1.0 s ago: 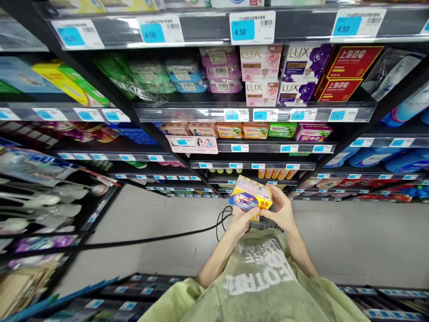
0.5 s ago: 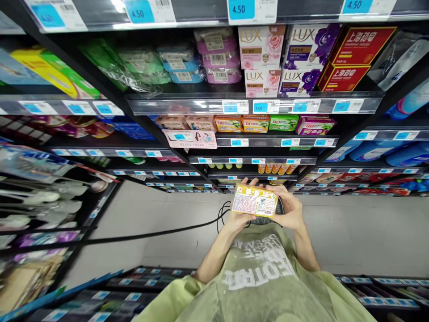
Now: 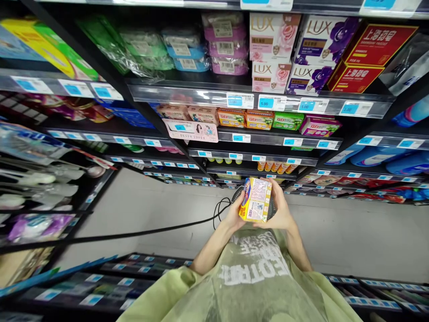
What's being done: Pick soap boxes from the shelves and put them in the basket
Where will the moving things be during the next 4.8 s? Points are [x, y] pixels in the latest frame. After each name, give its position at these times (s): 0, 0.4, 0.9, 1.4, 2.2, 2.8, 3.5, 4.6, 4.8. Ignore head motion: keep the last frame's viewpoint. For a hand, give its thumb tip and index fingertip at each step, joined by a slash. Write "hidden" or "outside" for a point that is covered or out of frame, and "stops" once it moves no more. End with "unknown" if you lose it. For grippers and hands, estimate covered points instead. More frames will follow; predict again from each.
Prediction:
yellow and blue OMO soap pack: [256, 199] [261, 188] [262, 192] [264, 199] [262, 196] [260, 194] [259, 184] [261, 186] [258, 182]
left hand: [244, 190]/[258, 192] [245, 186]/[250, 176] [246, 181]/[253, 179] [248, 185]/[255, 181] [246, 187]/[267, 191] [245, 186]/[265, 188] [265, 204]/[241, 171] [261, 186]/[258, 178] [261, 187]/[256, 167]
right hand: [248, 226]/[268, 180] [246, 204]/[284, 187] [255, 201]/[280, 183] [248, 213]/[276, 185] [256, 203]/[277, 180] [255, 202]/[273, 178] [260, 206]/[264, 183] [253, 203]/[270, 182] [264, 194]/[265, 179]

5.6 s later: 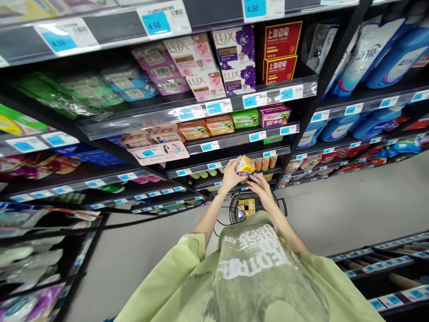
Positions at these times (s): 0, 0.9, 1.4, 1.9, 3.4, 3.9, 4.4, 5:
yellow and blue OMO soap pack: [245, 166] hidden hidden [259, 143] hidden hidden [255, 142] [255, 142]
yellow soap pack with blue-green stripe: hidden hidden hidden hidden hidden [252, 200] [237, 205] [210, 218]
right hand: [252, 183]/[254, 175] [289, 198]/[286, 197] [287, 199]/[285, 199] [277, 206]/[276, 207] unknown

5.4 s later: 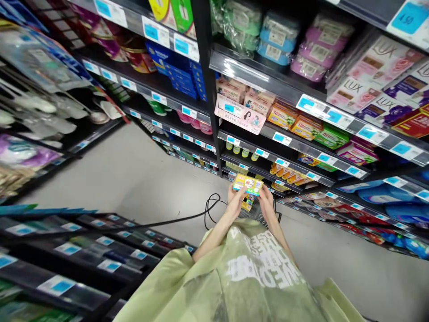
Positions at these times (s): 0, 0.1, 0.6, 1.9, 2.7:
yellow soap pack with blue-green stripe: [248, 186] [250, 187] [251, 190] [228, 195] [247, 196]
left hand: [246, 187]/[239, 183] [248, 188]/[239, 184] [241, 187]/[239, 187] [222, 182]/[234, 176] [243, 201]/[244, 181]
right hand: [258, 191]/[258, 184] [259, 190]/[259, 184] [259, 191]/[259, 186] [231, 215]/[238, 202] [252, 206]/[257, 190]

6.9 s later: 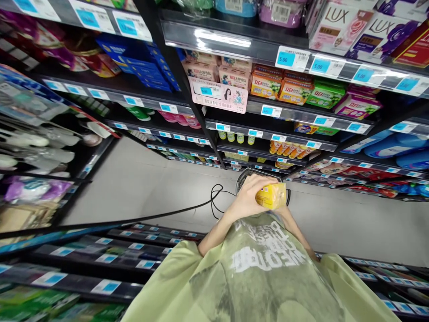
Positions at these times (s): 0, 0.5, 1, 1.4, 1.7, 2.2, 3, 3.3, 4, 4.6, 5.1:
yellow soap pack with blue-green stripe: [271, 196] [280, 187] [273, 197] [271, 198] [271, 197] [269, 198] [267, 196] [265, 195] [263, 193] [255, 187] [253, 186]
left hand: [274, 204]/[278, 183] [279, 206]/[270, 168] [267, 192]/[261, 177] [265, 192]/[258, 179] [263, 193]/[258, 179] [262, 192]/[256, 180] [260, 190]/[254, 179] [260, 189]/[254, 178] [258, 188]/[251, 177] [252, 183]/[245, 173] [249, 185]/[243, 172]

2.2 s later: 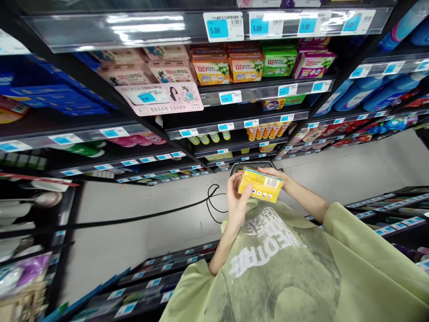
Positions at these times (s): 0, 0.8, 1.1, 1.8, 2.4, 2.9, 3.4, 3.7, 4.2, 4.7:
yellow soap pack with blue-green stripe: [261, 186] [258, 185] [256, 185] [253, 184] [243, 181] [241, 180] [240, 180] [241, 181] stops
left hand: [250, 184]/[241, 174] [247, 183]/[239, 174] [247, 182]/[238, 173] [245, 181]/[235, 172] [238, 178]/[229, 171] [235, 182]/[227, 170] [229, 188]/[225, 170] [230, 190]/[226, 168] [232, 189]/[225, 168] [237, 191]/[226, 169]
right hand: [252, 170]/[242, 175] [248, 167]/[239, 175] [247, 167]/[240, 176] [244, 172]/[242, 180] [244, 183]/[237, 168] [248, 177]/[239, 162] [253, 173]/[241, 160] [253, 173]/[239, 161] [254, 170]/[241, 160] [254, 179]/[240, 171]

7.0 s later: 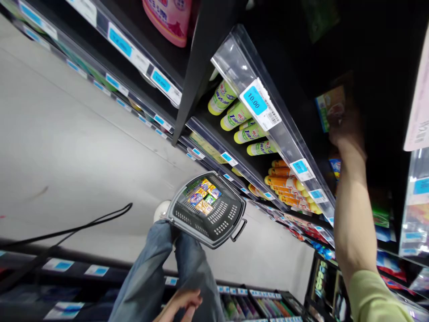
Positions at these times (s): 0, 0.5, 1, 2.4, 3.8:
yellow soap pack with blue oval logo: [204, 208] [204, 208] [204, 208] [207, 213] outside

